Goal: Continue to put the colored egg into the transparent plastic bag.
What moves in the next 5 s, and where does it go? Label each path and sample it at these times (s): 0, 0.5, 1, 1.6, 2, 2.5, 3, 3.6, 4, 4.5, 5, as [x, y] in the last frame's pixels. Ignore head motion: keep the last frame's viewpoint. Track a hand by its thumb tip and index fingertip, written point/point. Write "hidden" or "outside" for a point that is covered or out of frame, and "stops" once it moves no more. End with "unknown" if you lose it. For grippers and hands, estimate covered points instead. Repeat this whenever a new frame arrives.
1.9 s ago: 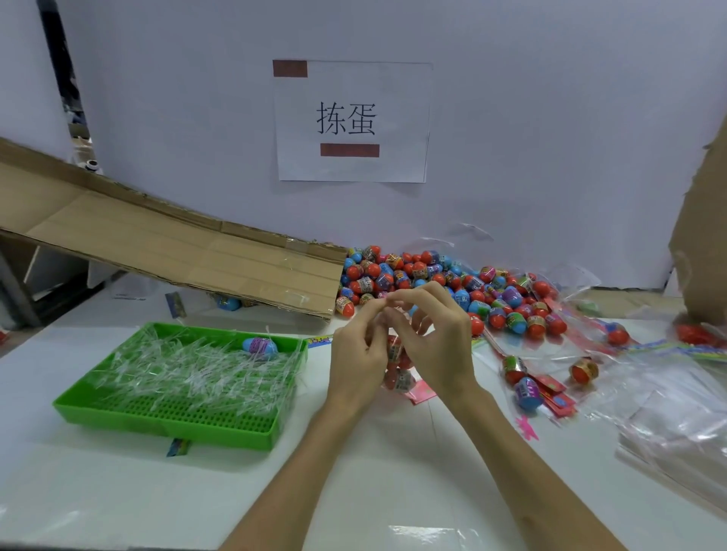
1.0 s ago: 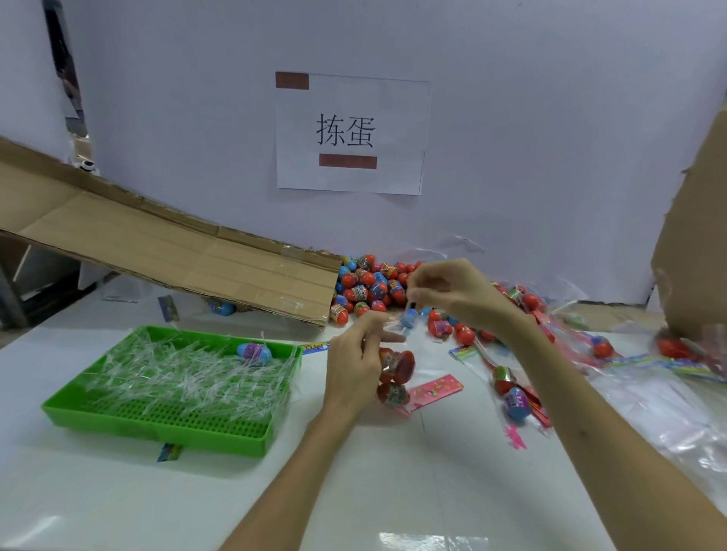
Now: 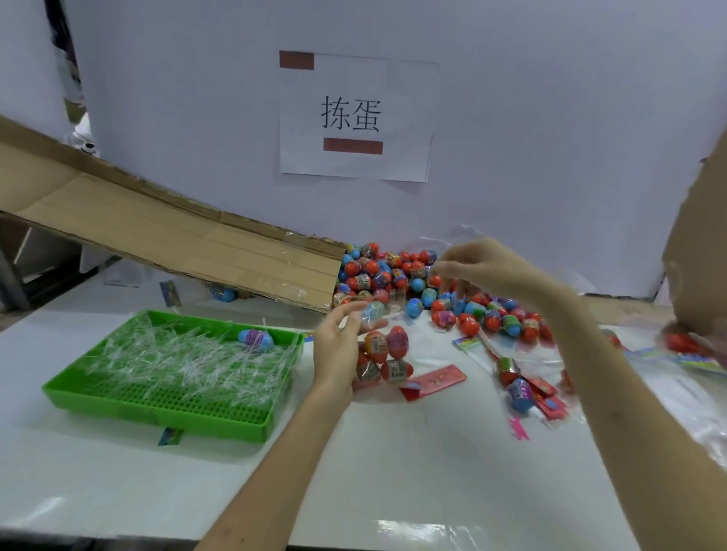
clear plastic bag of red eggs: [382, 353] [388, 344] [392, 340] [394, 342] [403, 336] [405, 338] [412, 346] [423, 345] [415, 346] [411, 344] [404, 338]
left hand: [355, 314]/[370, 304] [355, 301]/[375, 297] [387, 315]/[392, 305] [379, 304]/[393, 296] [391, 310]/[397, 285] [388, 309]/[392, 289] [385, 317]/[384, 326] [400, 317]/[408, 310] [386, 320]/[384, 329] [372, 316]/[372, 328] [388, 317]/[368, 318]
right hand: [439, 268]/[437, 277] [402, 314]/[395, 311] [406, 302]/[403, 295] [406, 307]/[397, 301] [420, 305]/[408, 295] [423, 305]/[417, 301] [433, 312]/[439, 323] [448, 313]/[455, 323] [440, 315]/[445, 325] [435, 314]/[438, 324] [399, 317]/[417, 314]

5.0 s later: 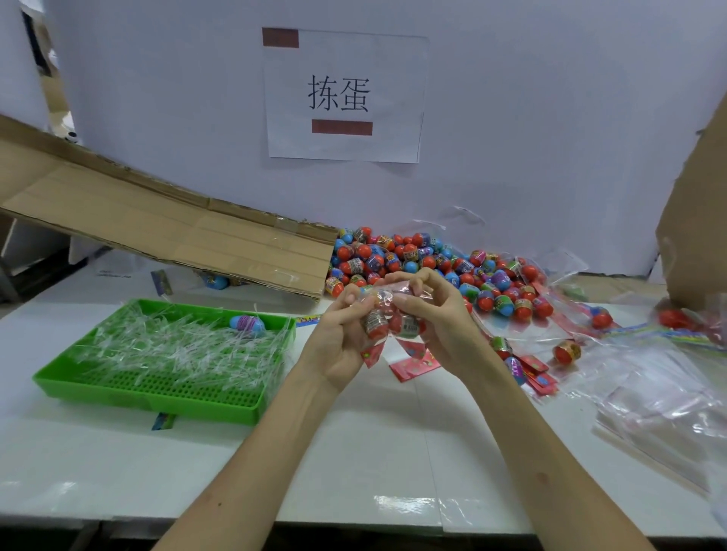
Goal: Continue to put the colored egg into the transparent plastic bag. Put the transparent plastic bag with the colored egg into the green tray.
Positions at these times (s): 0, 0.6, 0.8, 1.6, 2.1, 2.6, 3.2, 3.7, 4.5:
clear plastic bag of red eggs: [392, 318] [389, 308] [386, 309] [599, 161] [638, 286] stops
clear plastic bag with red patterned header: [411, 360] [411, 360] [411, 360] [411, 360] [411, 360] [415, 350] [411, 343] [419, 320] [379, 329]
left hand: [377, 299]/[357, 301] [363, 288]/[363, 272] [363, 291]/[370, 275] [348, 281]/[375, 280] [385, 310]/[396, 301] [375, 333]/[388, 321] [363, 326]/[367, 312] [378, 320]/[366, 305] [355, 309]/[368, 309]
right hand: [388, 298]/[406, 295] [405, 310]/[393, 266] [411, 284]/[396, 276] [559, 205]/[583, 211] [462, 286]/[451, 285] [392, 363]/[387, 343] [394, 345]/[389, 343] [414, 309]/[410, 310] [424, 306]/[420, 294]

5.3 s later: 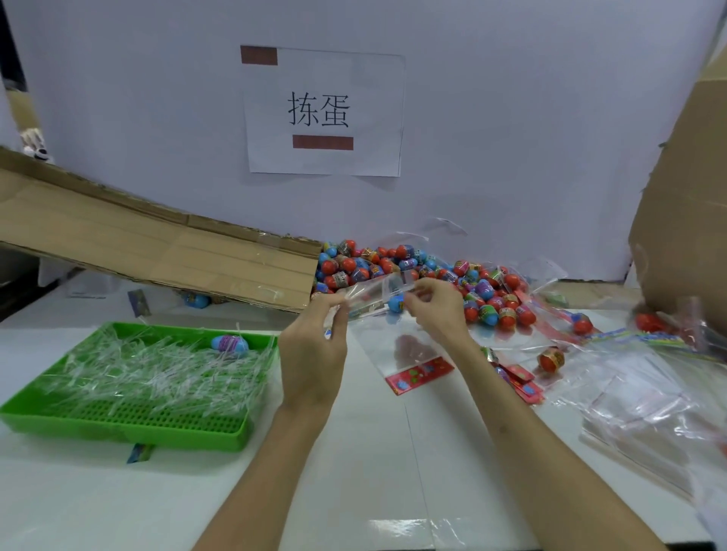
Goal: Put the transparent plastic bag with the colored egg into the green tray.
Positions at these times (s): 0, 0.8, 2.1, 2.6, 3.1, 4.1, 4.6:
clear plastic bag with red patterned header: [366, 300] [361, 313] [358, 303] [359, 306] stops
red egg with pink band: hidden [387, 300] [345, 317] [345, 319] [344, 326] [342, 331] hidden
blue egg with green band: hidden hidden hidden [383, 263] [378, 293] [351, 314] [350, 313]
blue patterned egg: hidden hidden hidden [419, 275] [420, 269] [422, 257] [366, 277]
left hand: [344, 303]/[342, 299] [362, 320]/[353, 309] [358, 321]/[351, 303] [357, 320]/[352, 308] [357, 323]/[352, 302] [361, 321]/[353, 294] [365, 321]/[353, 296]
right hand: [410, 298]/[404, 294] [395, 298]/[398, 291] [391, 301]/[402, 285] [390, 248]/[383, 255] [375, 292]/[369, 284] [383, 270]/[382, 262] [357, 266]/[363, 263]

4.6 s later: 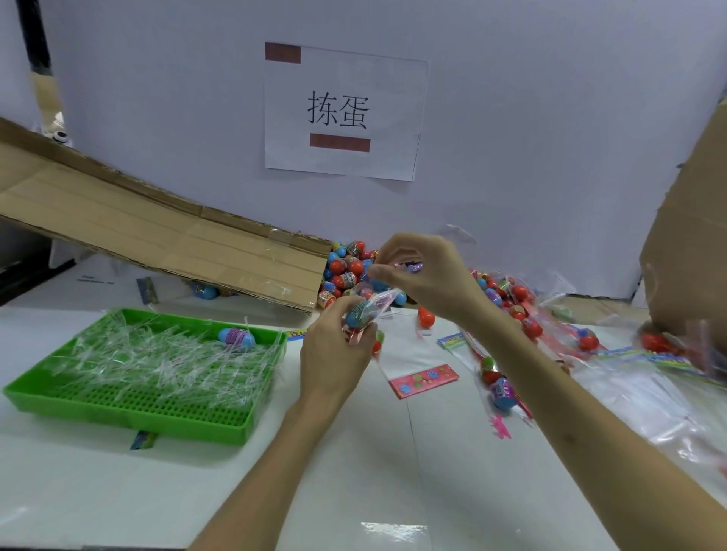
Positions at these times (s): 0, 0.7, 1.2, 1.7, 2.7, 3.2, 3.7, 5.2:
clear plastic bag with red patterned header: [366, 311] [355, 306] [352, 315] [350, 316] [357, 309] [357, 306] [372, 309] [386, 337]
blue patterned egg: [378, 279] [366, 292] [346, 319] [345, 322] [362, 306] [357, 303] [372, 285] [376, 319]
red egg with olive-gold band: hidden [412, 273] [360, 306] [360, 306] hidden hidden [388, 309] [404, 327]
red egg with yellow-green band: hidden hidden hidden [451, 401] [451, 401] [429, 330] [468, 344] [468, 344]
left hand: [373, 323]/[363, 298] [363, 317]/[353, 294] [366, 315]/[359, 299] [368, 311]/[358, 299] [351, 301]/[363, 301] [346, 300]/[340, 286] [343, 289]/[364, 265] [395, 340]/[389, 321]
right hand: [370, 267]/[376, 265] [407, 266]/[405, 262] [362, 284]/[364, 279] [355, 308]/[360, 293] [423, 349]/[424, 338] [423, 347]/[420, 327] [351, 306]/[375, 263] [397, 306]/[394, 302]

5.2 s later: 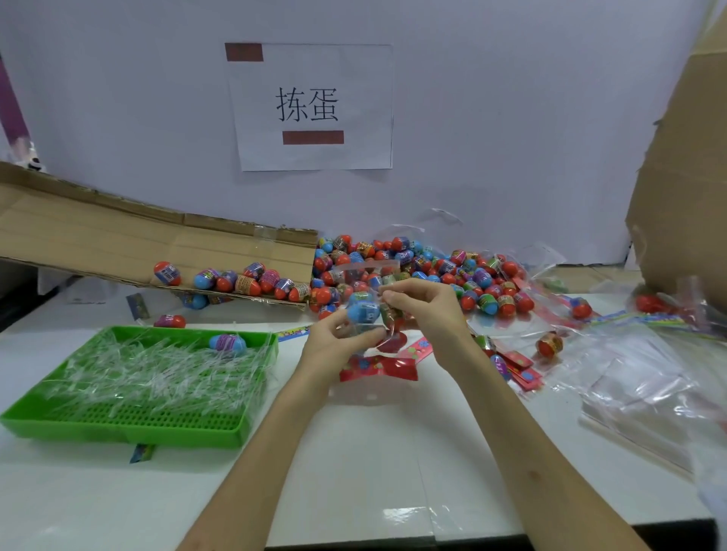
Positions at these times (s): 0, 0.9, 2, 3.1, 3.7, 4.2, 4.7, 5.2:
clear plastic bag with red patterned header: [375, 327] [362, 337] [376, 359] [379, 376] [383, 375] [369, 367] [370, 374] [365, 342]
red egg with pink band: [392, 342] [378, 348] [390, 373] [393, 394] [397, 394] [385, 384] [387, 390] [382, 353]
blue egg with green band: hidden [347, 350] [363, 372] [363, 386] [369, 381] [353, 379] [355, 388] [351, 359]
blue patterned egg: [363, 310] [349, 326] [372, 347] [376, 360] [381, 358] [364, 353] [367, 358] [353, 333]
red egg with olive-gold band: [392, 315] [378, 323] [391, 351] [400, 366] [407, 366] [387, 357] [392, 362] [381, 329]
thin clear adhesive backing strip: hidden hidden hidden [373, 306] [398, 305] hidden hidden hidden
left hand: [384, 329]/[377, 311] [346, 299]/[355, 300] [360, 315]/[373, 296] [370, 323]/[383, 309] [376, 321]/[393, 305] [350, 322]/[364, 313] [362, 327]/[370, 316] [340, 302]/[347, 296]
right hand: [383, 295]/[379, 291] [371, 303]/[370, 304] [364, 298]/[365, 287] [374, 309]/[374, 304] [400, 290]/[396, 291] unknown

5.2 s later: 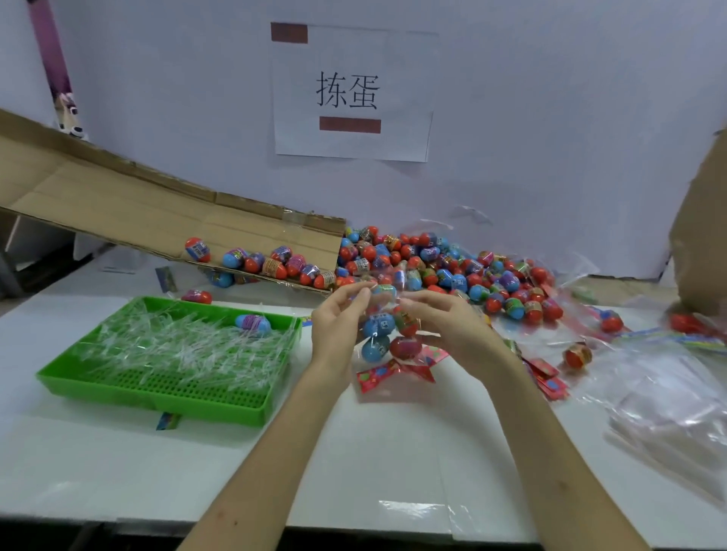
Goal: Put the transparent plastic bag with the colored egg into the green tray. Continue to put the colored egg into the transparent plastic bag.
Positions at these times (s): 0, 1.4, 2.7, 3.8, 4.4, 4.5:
clear plastic bag with red patterned header: [390, 335] [406, 325] [391, 303] [693, 180] hidden hidden
red egg with pink band: [406, 348] [423, 335] [406, 309] hidden hidden hidden
blue egg with green band: [374, 350] [387, 333] [371, 313] hidden hidden hidden
blue patterned egg: [378, 325] [398, 307] [379, 286] hidden hidden hidden
red egg with olive-gold band: [407, 324] [429, 310] [410, 284] hidden hidden hidden
left hand: [367, 292]/[375, 287] [378, 299]/[373, 311] [373, 284]/[378, 273] [338, 278]/[365, 271] [345, 291]/[362, 286] [351, 299]/[365, 294]
right hand: [397, 297]/[394, 297] [437, 304]/[431, 310] [411, 283]/[403, 295] [547, 231]/[542, 227] [407, 348]/[404, 333] [406, 345]/[403, 333]

